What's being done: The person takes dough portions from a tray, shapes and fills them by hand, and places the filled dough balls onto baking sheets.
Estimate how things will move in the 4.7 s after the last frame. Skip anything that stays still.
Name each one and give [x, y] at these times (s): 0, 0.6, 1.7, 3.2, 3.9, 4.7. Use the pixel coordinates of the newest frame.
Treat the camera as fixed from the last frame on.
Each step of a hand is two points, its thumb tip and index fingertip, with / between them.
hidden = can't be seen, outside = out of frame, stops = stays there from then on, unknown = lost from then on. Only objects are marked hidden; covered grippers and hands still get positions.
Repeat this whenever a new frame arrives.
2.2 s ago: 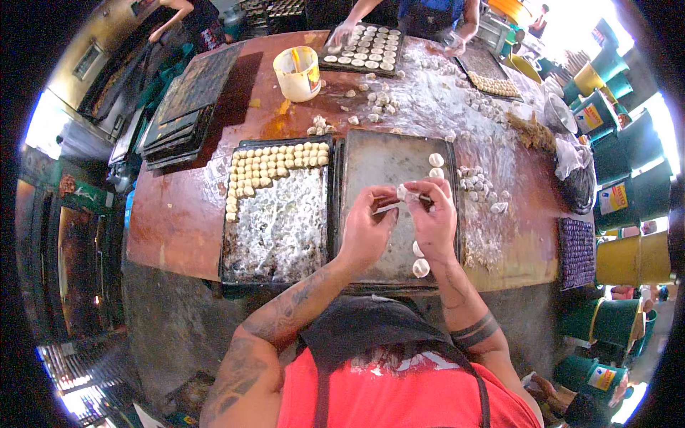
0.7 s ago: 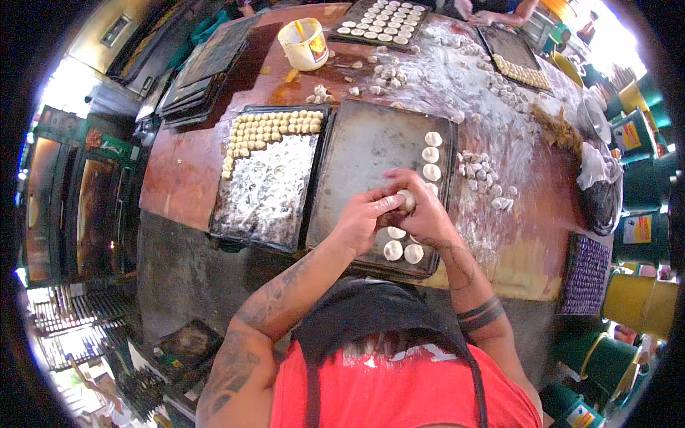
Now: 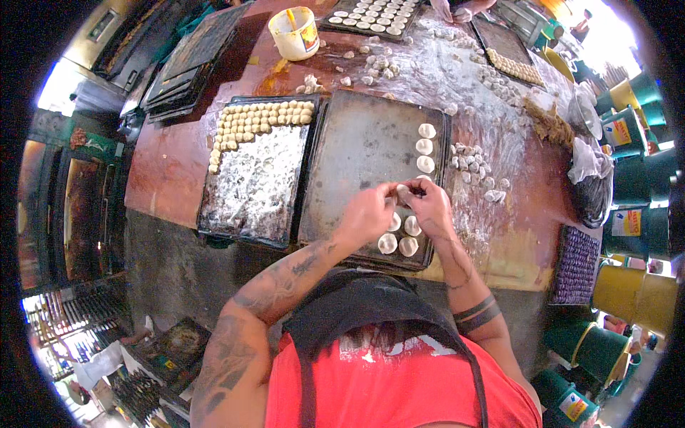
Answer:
pale dough ball: hidden hidden [349, 174] [390, 192] [403, 178] [403, 178]
left hand: [400, 197]/[393, 182] [341, 209]/[339, 195] [345, 176]/[346, 166] [380, 209]/[382, 184] [241, 159]/[238, 156] [310, 178]/[314, 166]
right hand: [401, 193]/[405, 183] [447, 181]/[446, 168] [357, 175]/[355, 165] [388, 203]/[392, 190] [474, 203]/[475, 190] [319, 182]/[321, 169]

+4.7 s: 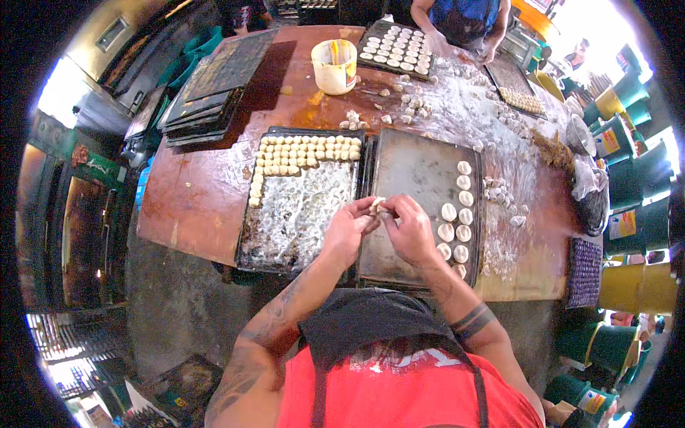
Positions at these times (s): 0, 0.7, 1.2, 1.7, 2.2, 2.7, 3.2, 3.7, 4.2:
pale dough ball: [378, 205] [420, 202] [456, 224] [450, 194] stops
pale dough ball: hidden hidden hidden hidden hidden hidden [418, 204] [465, 195] [467, 207]
left hand: [373, 214]/[375, 202] [412, 211]/[411, 196] [451, 222]/[453, 221] [440, 230]/[430, 210] [374, 229]/[370, 223] [258, 188]/[251, 183] [407, 211]/[405, 199] [450, 196]/[449, 187] [452, 203]/[448, 195]
right hand: [385, 218]/[387, 205] [426, 208]/[425, 193] [438, 234]/[437, 218] [451, 195]/[452, 184] [485, 197]/[481, 182] [504, 240]/[501, 242] [420, 211]/[419, 196] [454, 195]/[450, 188] [449, 209]/[453, 193]

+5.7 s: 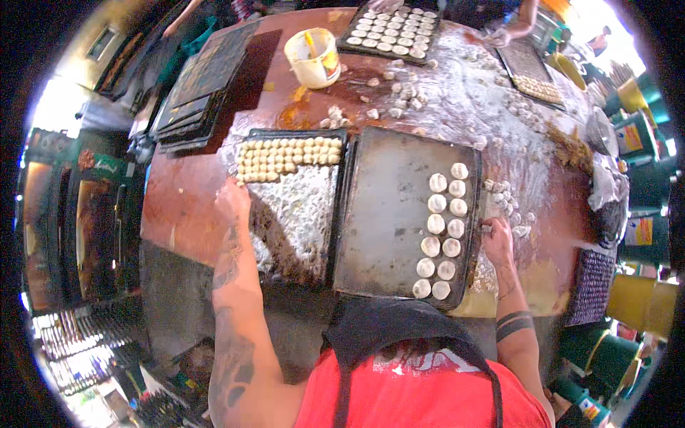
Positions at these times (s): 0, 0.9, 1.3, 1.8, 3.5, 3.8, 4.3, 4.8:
pale dough ball: hidden [419, 220] [435, 212] [432, 230] [437, 162] stops
pale dough ball: hidden [234, 212] [234, 212] [234, 212] [329, 188] [396, 216] [432, 237] [428, 229]
floured lump of filling: hidden hidden hidden hidden hidden [428, 210] [430, 229] hidden
left hand: [245, 185]/[236, 182] [413, 223]/[415, 212] [418, 218]/[416, 204] [434, 227]/[437, 214] [320, 187]/[319, 177] [392, 208]/[390, 196] [421, 220]/[425, 207] [418, 213]/[416, 195]
right hand: [491, 233]/[488, 222] [425, 227]/[428, 206] [440, 217]/[438, 204] [413, 241]/[417, 219] [460, 212]/[458, 220] [427, 222]/[429, 210] [428, 230]/[429, 215] [435, 227]/[433, 208]

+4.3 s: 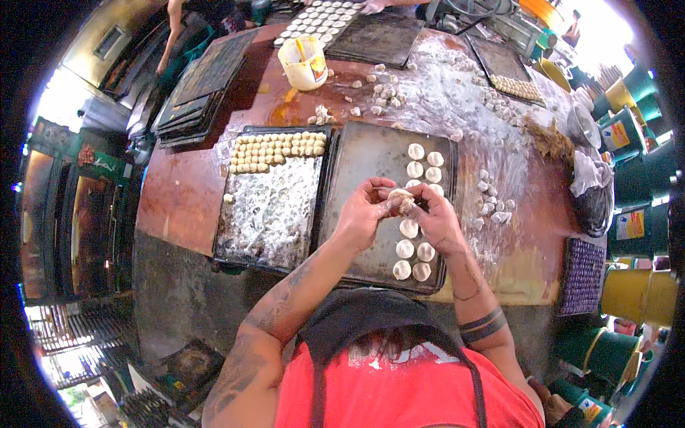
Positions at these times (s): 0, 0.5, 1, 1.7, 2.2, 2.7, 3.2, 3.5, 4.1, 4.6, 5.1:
pale dough ball: [399, 198] [394, 187] [392, 208] [379, 267] stops
pale dough ball: [228, 198] [228, 198] [228, 198] [228, 198] [233, 190] [348, 209] [360, 202] [350, 195] [358, 216] [356, 265] [356, 265]
left hand: [395, 195]/[399, 185] [392, 188]/[392, 175] [387, 208]/[392, 200] [336, 234]/[340, 219] [233, 197]/[231, 191] [357, 214]/[360, 205] [361, 203]/[365, 192] [357, 198]/[359, 187] [360, 217]/[367, 210] [345, 236]/[344, 216] [333, 230]/[335, 221]
right hand: [403, 205]/[404, 193] [407, 199]/[404, 180] [379, 223]/[390, 203] [389, 279]/[391, 260] [486, 245]/[485, 241] [366, 221]/[366, 210] [368, 207]/[370, 197] [371, 210]/[366, 190] [360, 230]/[366, 215] [368, 279]/[365, 260] [482, 209]/[481, 197]

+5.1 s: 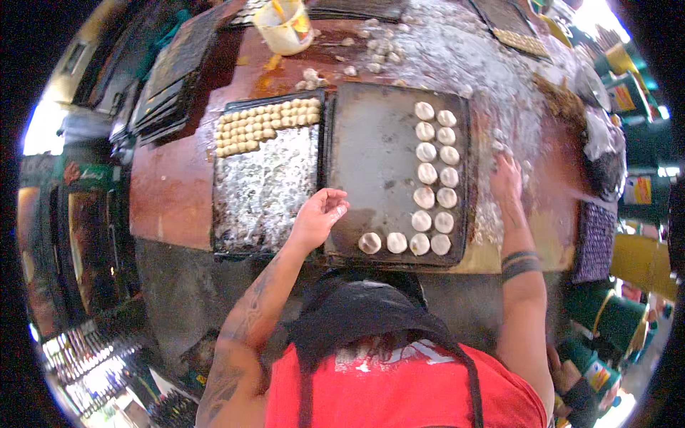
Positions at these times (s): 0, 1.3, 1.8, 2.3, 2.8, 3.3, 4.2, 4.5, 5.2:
pale dough ball: hidden [400, 170] [385, 163] [367, 186] [342, 243] stops
pale dough ball: hidden hidden hidden hidden hidden hidden [386, 174] [397, 172] [426, 179]
left hand: [339, 206]/[340, 196] [391, 170]/[391, 157] [384, 166]/[382, 154] [360, 195]/[358, 185] [308, 233]/[295, 217] [289, 192]/[289, 187] [384, 181]/[383, 169] [391, 175]/[390, 162] [423, 176]/[422, 161]
right hand: [496, 171]/[495, 158] [400, 179]/[399, 163] [399, 184]/[397, 162] [363, 207]/[364, 182] [354, 256]/[338, 235] [500, 154]/[500, 140] [393, 188]/[389, 173] [396, 182]/[394, 167] [408, 183]/[408, 159]

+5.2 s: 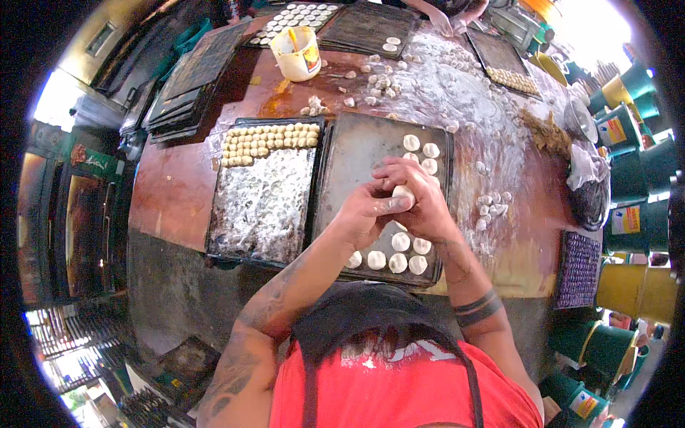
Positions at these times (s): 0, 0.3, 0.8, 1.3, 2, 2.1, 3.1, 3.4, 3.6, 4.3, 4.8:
pale dough ball: [402, 197] [393, 190] [379, 239] stops
pale dough ball: hidden hidden hidden hidden [372, 192] [376, 190] [402, 203] [389, 190] [389, 210] [384, 220] [384, 220]
left hand: [400, 195]/[402, 183] [393, 195]/[392, 187] [352, 208]/[344, 177] [266, 150]/[261, 149] [368, 193]/[368, 185] [371, 195]/[373, 187] [399, 197]/[404, 188] [394, 200]/[395, 191] [377, 218]/[370, 194] [258, 154]/[257, 150] [353, 182]/[351, 176]
right hand: [388, 201]/[389, 179] [385, 204]/[393, 190] [388, 251]/[384, 231] [483, 237]/[484, 227] [383, 199]/[383, 186] [383, 201]/[380, 187] [387, 211]/[391, 189] [388, 208]/[394, 191] [390, 212]/[394, 199] [469, 230]/[469, 214] [406, 203]/[411, 190]

